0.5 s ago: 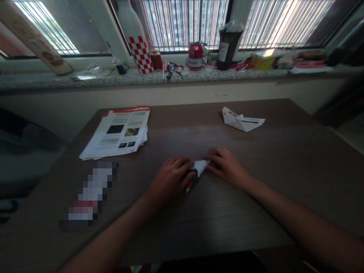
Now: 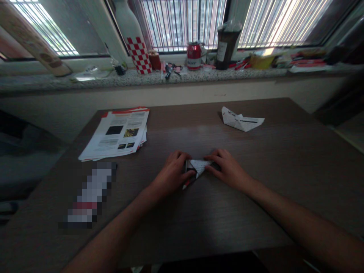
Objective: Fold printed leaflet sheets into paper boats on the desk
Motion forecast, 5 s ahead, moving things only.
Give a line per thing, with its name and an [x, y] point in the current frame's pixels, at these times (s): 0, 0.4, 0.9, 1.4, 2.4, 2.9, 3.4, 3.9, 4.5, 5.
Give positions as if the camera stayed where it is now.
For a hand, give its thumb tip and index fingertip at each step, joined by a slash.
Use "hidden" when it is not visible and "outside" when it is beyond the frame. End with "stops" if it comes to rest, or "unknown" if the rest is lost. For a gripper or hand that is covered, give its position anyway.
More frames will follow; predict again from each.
left hand: [192, 172]/[192, 161] [192, 171]/[193, 162] [194, 163]/[192, 160] [192, 162]/[192, 157] [191, 162]/[191, 158] [189, 161]/[190, 157] [188, 161]/[190, 158] [189, 161]/[190, 160] [188, 164]/[193, 161] [191, 190]/[195, 172]
right hand: [206, 168]/[204, 159] [207, 168]/[207, 162] [207, 167]/[208, 160] [212, 160]/[208, 157] [211, 162]/[206, 153] [207, 174]/[199, 159] [204, 181]/[195, 162] stops

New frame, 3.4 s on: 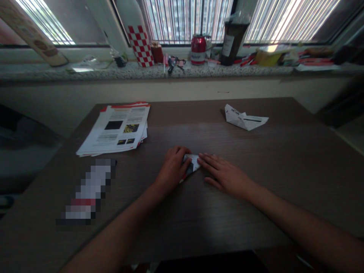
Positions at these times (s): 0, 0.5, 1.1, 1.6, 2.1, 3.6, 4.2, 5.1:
left hand: [190, 159]/[191, 156] [190, 158]/[191, 158] [189, 162]/[194, 159] [192, 188]/[197, 170] [195, 188]/[199, 168] [194, 187]/[199, 168] [194, 185]/[198, 168] [192, 185]/[195, 171]
right hand: [205, 180]/[196, 160] [205, 179]/[197, 160] [205, 180]/[196, 162] [205, 179]/[196, 162] [204, 179]/[196, 162] [209, 178]/[202, 158] [207, 177]/[197, 160] [201, 160]/[202, 159]

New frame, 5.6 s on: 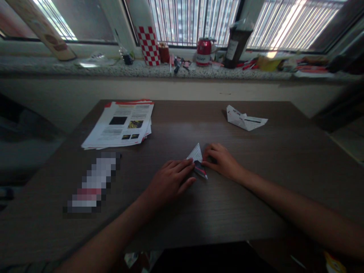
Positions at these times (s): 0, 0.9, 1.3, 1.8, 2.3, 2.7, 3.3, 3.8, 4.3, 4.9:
partly folded printed leaflet: [197, 160] [198, 161] [195, 160] [196, 163] [198, 164] [202, 163] [203, 166] [204, 166] stops
left hand: [194, 179]/[196, 166] [193, 180]/[197, 167] [194, 180]/[196, 168] [191, 168]/[198, 160] [193, 163]/[194, 158] [197, 163]/[197, 159] [199, 161]/[198, 163] [200, 162]/[200, 163] [205, 165]/[205, 167] [202, 163]/[202, 165]
right hand: [202, 163]/[204, 162] [209, 182]/[210, 178] [208, 171]/[209, 167] [208, 170]/[206, 165] [211, 165]/[208, 161] [214, 157]/[212, 156] [216, 156]/[212, 159] [212, 159]/[210, 157] [210, 162]/[209, 164] [213, 160]/[208, 162]

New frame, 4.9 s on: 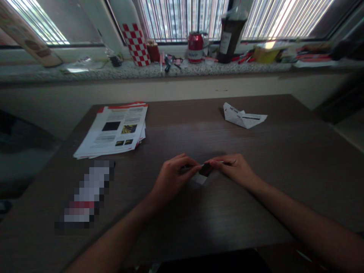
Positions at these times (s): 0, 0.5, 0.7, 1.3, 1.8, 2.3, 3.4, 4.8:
partly folded printed leaflet: [202, 172] [206, 163] [206, 162] [204, 168] [205, 171] [205, 169] [204, 163] [205, 155]
left hand: [199, 168]/[199, 170] [193, 163]/[193, 165] [193, 163]/[193, 166] [198, 168]/[201, 170] [201, 170]/[203, 172] [201, 170]/[203, 167] [195, 167]/[196, 168] [199, 172]/[199, 168]
right hand: [210, 163]/[205, 166] [217, 153]/[214, 155] [217, 153]/[213, 154] [210, 170]/[209, 168] [208, 171]/[207, 172] [210, 170]/[207, 168] [214, 164]/[211, 162] [213, 162]/[208, 156]

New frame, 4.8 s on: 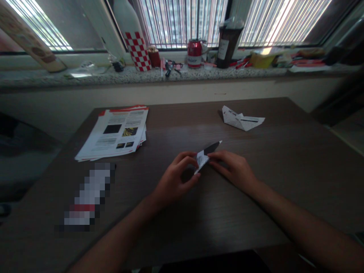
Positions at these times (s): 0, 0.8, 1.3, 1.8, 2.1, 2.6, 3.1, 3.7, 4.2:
partly folded printed leaflet: [204, 157] [199, 165] [201, 167] [201, 167] stops
left hand: [199, 174]/[199, 170] [204, 174]/[198, 166] [204, 175]/[202, 167] [199, 171]/[198, 155] [193, 170]/[198, 153] [188, 170]/[200, 160] [189, 173]/[202, 166] [192, 181]/[203, 174] [192, 188]/[204, 179]
right hand: [212, 164]/[208, 158] [207, 170]/[203, 162] [204, 172]/[201, 158] [207, 168]/[203, 155] [210, 165]/[202, 156] [212, 167]/[202, 161] [213, 168]/[202, 164] [213, 172]/[202, 168] [211, 174]/[203, 170]

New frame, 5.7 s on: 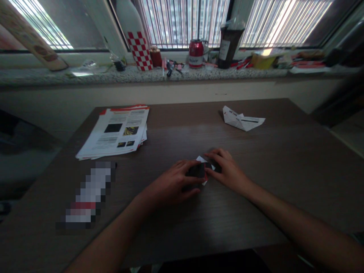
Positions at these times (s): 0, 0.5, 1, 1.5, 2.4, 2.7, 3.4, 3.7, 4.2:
partly folded printed leaflet: [201, 169] [202, 169] [202, 165] [201, 170] [204, 178] [201, 181] [205, 164] [203, 162] [202, 161]
left hand: [197, 191]/[207, 182] [195, 191]/[206, 182] [194, 168]/[197, 155] [194, 165]/[194, 164] [196, 167]/[197, 172] [201, 170]/[200, 174] [200, 169]/[199, 165] [196, 164]/[195, 163] [195, 164]/[193, 163]
right hand: [207, 169]/[203, 157] [207, 168]/[204, 159] [210, 164]/[208, 154] [208, 167]/[207, 159] [208, 166]/[210, 171] [205, 169]/[206, 173] [214, 156]/[214, 161] [213, 155]/[212, 160] [212, 157]/[211, 163]

